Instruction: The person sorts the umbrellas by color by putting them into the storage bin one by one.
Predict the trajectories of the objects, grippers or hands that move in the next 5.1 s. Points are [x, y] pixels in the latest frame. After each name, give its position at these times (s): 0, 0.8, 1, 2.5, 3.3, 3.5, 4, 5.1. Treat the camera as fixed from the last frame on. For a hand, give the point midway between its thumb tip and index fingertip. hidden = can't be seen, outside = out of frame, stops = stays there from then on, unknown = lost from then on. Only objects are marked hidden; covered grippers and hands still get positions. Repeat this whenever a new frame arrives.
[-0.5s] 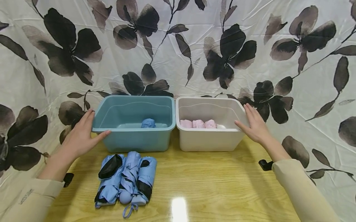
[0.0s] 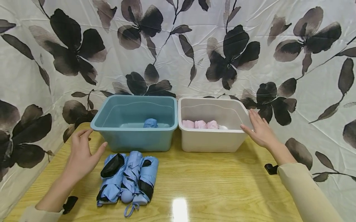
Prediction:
blue folded umbrella with black flap: [112, 179] [112, 178] [112, 178] [110, 171] [118, 142] [121, 130] [129, 105] [138, 112]
left hand: [95, 135] [114, 157] [116, 159] [112, 149] [114, 121] [115, 109] [119, 88] [131, 100]

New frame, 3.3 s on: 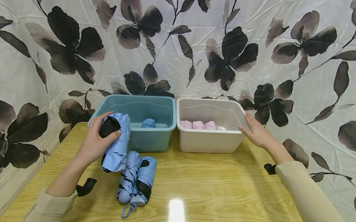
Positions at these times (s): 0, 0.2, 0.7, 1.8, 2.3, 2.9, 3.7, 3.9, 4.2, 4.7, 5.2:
blue folded umbrella with black flap: [116, 142] [120, 129] [129, 104] [137, 112] [138, 117] [137, 120] [135, 122] [132, 123] stops
left hand: [112, 121] [113, 109] [117, 88] [129, 100] [133, 110] [136, 117] [137, 119] [137, 118] [140, 112] [137, 110] [130, 129]

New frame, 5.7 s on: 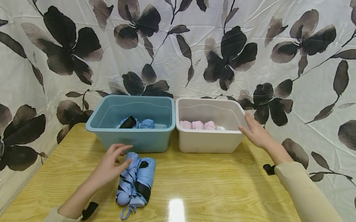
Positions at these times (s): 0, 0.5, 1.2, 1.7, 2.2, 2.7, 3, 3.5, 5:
periwinkle folded umbrella with round handle: [127, 178] [127, 179] [128, 178] [126, 179] [126, 177] [126, 165] [126, 147] [135, 119] [163, 116]
left hand: [128, 152] [132, 159] [133, 160] [130, 159] [127, 157] [125, 146] [123, 130] [130, 101] [161, 108]

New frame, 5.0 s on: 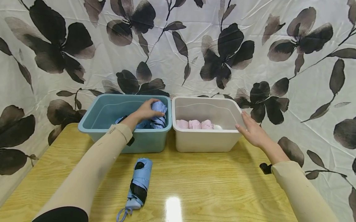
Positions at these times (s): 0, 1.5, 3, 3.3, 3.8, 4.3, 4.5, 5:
periwinkle folded umbrella with round handle: [159, 115] [157, 124] stops
left hand: [157, 108] [156, 116] [140, 150] [140, 162] [144, 169] [145, 169] [144, 168] [141, 163]

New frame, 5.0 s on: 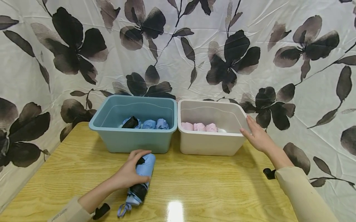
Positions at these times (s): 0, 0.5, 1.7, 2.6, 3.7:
blue folded umbrella with black band and wrist loop: [141, 179] [138, 168] [117, 111] [118, 113] [122, 121]
left hand: [147, 162] [142, 152] [117, 95] [119, 101] [120, 117]

